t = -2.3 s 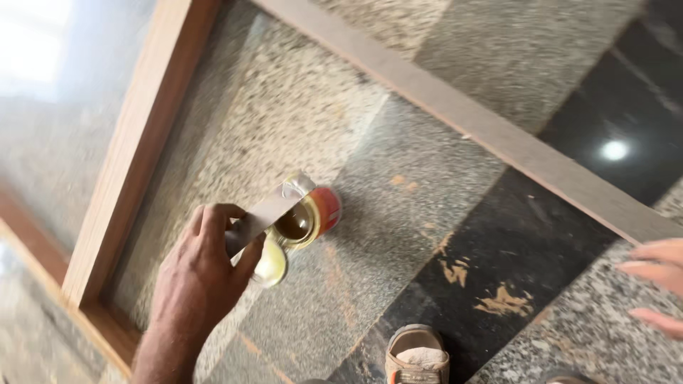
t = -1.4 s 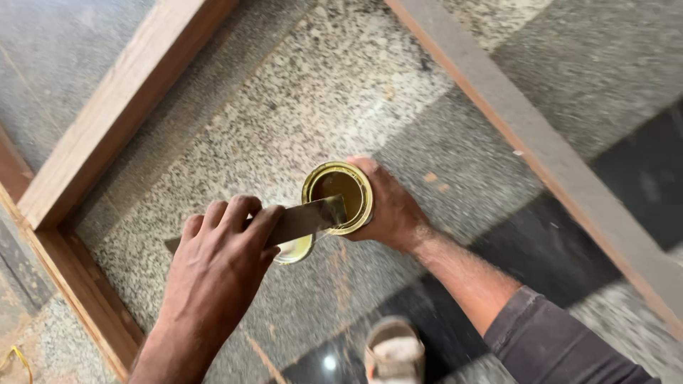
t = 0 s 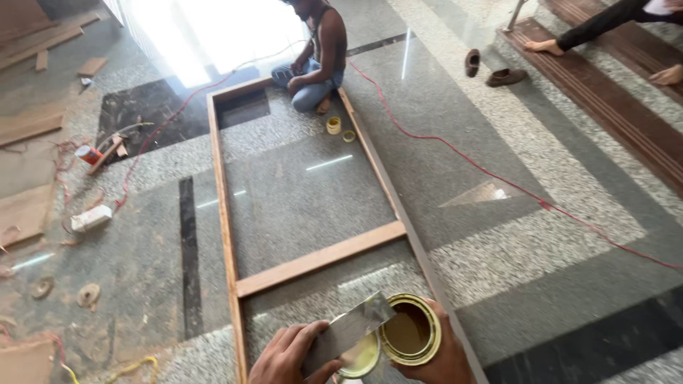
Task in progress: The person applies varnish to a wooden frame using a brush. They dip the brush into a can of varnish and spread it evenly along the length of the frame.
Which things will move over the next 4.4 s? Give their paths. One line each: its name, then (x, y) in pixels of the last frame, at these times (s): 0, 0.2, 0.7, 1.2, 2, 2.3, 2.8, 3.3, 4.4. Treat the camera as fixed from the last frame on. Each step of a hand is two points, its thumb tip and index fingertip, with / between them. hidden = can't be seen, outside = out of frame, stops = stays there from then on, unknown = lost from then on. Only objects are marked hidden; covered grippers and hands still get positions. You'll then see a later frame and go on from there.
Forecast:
orange tin can with attached lid: (410, 331) (384, 268) (349, 138) (324, 76) (299, 4) outside outside (296, 9) (378, 110)
flat rectangular spreader: (347, 332) (332, 241) (286, 115) (259, 53) outside outside outside outside (336, 116)
left hand: (339, 364)/(324, 320) (323, 271)/(311, 238) (285, 132)/(268, 118) (256, 63)/(251, 51) outside outside outside outside (337, 124)/(332, 120)
right hand: (390, 360)/(420, 298) (366, 297)/(401, 247) (340, 167)/(358, 128) (314, 102)/(338, 74) (289, 26)/(312, 1) (296, 11)/outside (287, 12)/outside (283, 20)/(308, 8) (369, 116)/(384, 109)

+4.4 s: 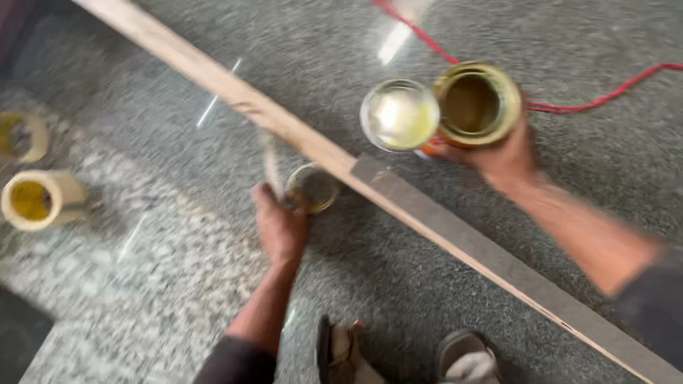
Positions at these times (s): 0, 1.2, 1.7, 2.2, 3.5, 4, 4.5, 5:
orange tin can with attached lid: (473, 109) (463, 118) stops
flat rectangular spreader: (272, 169) (325, 179) (356, 157) (362, 155) (444, 138) (437, 158) (451, 195) (389, 211)
long grey laminate strip: (523, 277) (554, 317) (518, 288) (524, 298) (580, 327) (606, 346) (573, 302) (549, 292)
left hand: (300, 196)/(271, 190) (322, 221)/(310, 190) (346, 183)/(352, 166) (354, 186)/(353, 166) (435, 165)/(409, 138) (442, 171)/(427, 131) (451, 191)/(455, 181) (385, 239)/(381, 210)
right hand: (442, 155)/(489, 83) (366, 219)/(400, 172) (349, 241)/(373, 186) (361, 270)/(370, 240) (478, 259)/(493, 230) (473, 278)/(493, 238) (491, 295)/(509, 238) (495, 300)/(497, 252)

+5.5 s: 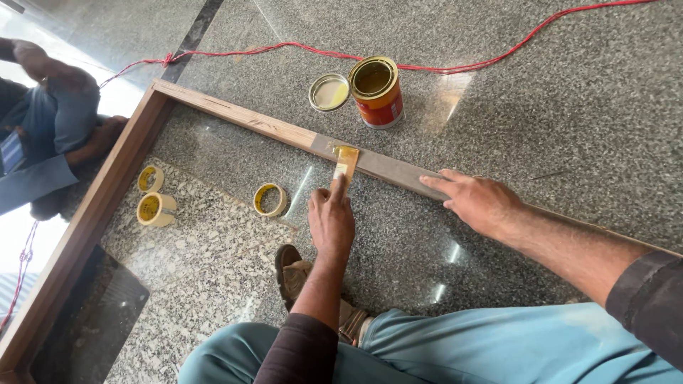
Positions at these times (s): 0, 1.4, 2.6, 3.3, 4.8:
flat rectangular spreader: (344, 171) (352, 165) (333, 165) (318, 162) (285, 149)
long grey laminate strip: (480, 199) (489, 203) (477, 198) (500, 205) (481, 198)
left hand: (344, 198)/(341, 175) (339, 188)/(341, 172) (325, 180)/(329, 163) (319, 193)/(311, 170) (293, 177)/(280, 151)
right hand: (442, 205)/(424, 181) (445, 208)/(443, 174) (436, 207)/(438, 169) (404, 189)/(406, 166) (403, 186)/(403, 158)

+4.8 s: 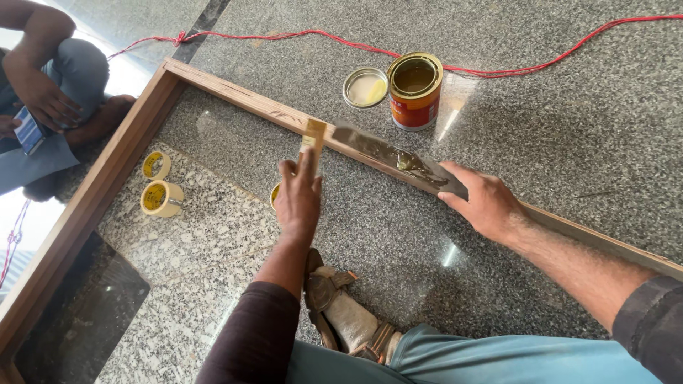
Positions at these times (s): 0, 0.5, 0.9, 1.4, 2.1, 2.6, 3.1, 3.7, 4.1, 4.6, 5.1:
flat rectangular spreader: (311, 145) (351, 156) (379, 189) (355, 166) (351, 155) (356, 145) (347, 154) (342, 154) (337, 156) (363, 154) (354, 162)
long grey laminate strip: (528, 215) (532, 218) (533, 219) (530, 219) (536, 221) (532, 218) (543, 223) (539, 219) (537, 222) (540, 221) (553, 227)
left hand: (317, 177)/(306, 148) (358, 185)/(346, 157) (368, 214)/(371, 187) (347, 188)/(349, 165) (346, 181)/(342, 160) (351, 166)/(346, 147) (352, 181)/(347, 158) (343, 183)/(338, 159) (335, 185)/(336, 160) (359, 191)/(359, 166) (353, 190)/(352, 164)

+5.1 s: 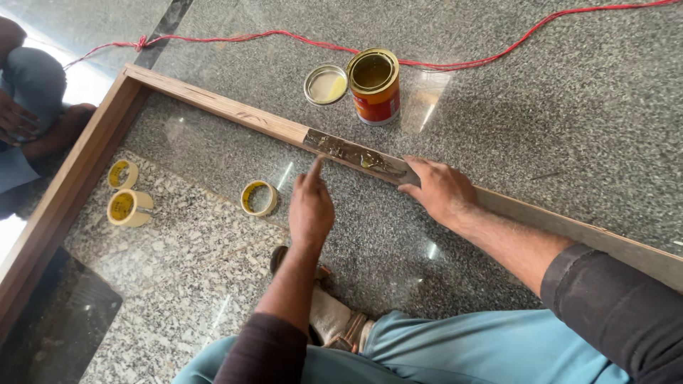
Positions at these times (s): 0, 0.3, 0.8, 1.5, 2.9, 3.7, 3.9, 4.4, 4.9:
flat rectangular spreader: (319, 158) (342, 153) (372, 179) (399, 170) (446, 205) (462, 209) (454, 194) (477, 193) (491, 209)
long grey laminate strip: (507, 208) (506, 207) (508, 208) (490, 202) (507, 210) (520, 214) (526, 217) (557, 229) (566, 232)
left hand: (320, 185)/(318, 160) (334, 188)/(333, 160) (366, 206)/(367, 181) (393, 192)/(391, 167) (428, 234)/(433, 208) (452, 241)/(456, 217) (443, 233)/(444, 206) (473, 232)/(471, 201) (475, 250)/(481, 218)
right hand: (400, 192)/(406, 160) (400, 189)/(405, 160) (419, 202)/(426, 160) (470, 220)/(471, 186) (496, 234)/(496, 182) (510, 234)/(501, 194) (516, 238)/(511, 185) (568, 251)/(571, 216) (569, 248)/(570, 217)

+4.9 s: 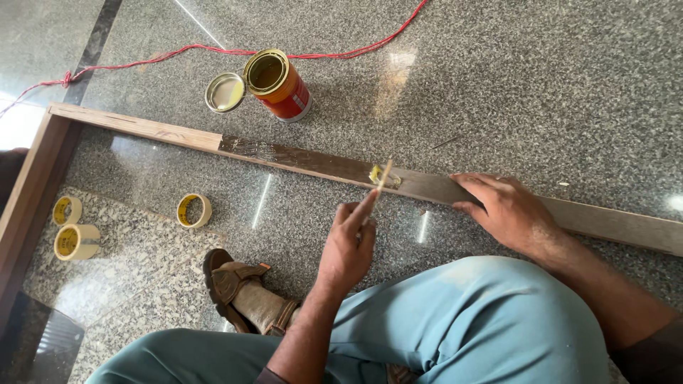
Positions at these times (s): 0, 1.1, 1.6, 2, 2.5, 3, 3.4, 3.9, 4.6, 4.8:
flat rectangular spreader: (380, 183) (401, 205) (385, 157) (374, 159) (365, 183) (354, 194) (386, 195) (428, 202) (470, 194) (458, 202)
long grey laminate strip: (454, 192) (507, 201) (507, 201) (507, 201) (507, 201) (507, 201) (489, 203) (501, 201) (518, 207) (517, 209)
left hand: (372, 224)/(374, 194) (380, 238)/(392, 211) (364, 187)/(365, 176) (359, 187)/(345, 161) (356, 213)/(350, 199) (358, 222)/(351, 211) (381, 228)/(378, 217) (421, 236)/(419, 230) (458, 233)/(454, 226) (462, 236)/(453, 227)
right hand: (454, 206)/(455, 178) (638, 297)/(669, 265) outside unknown

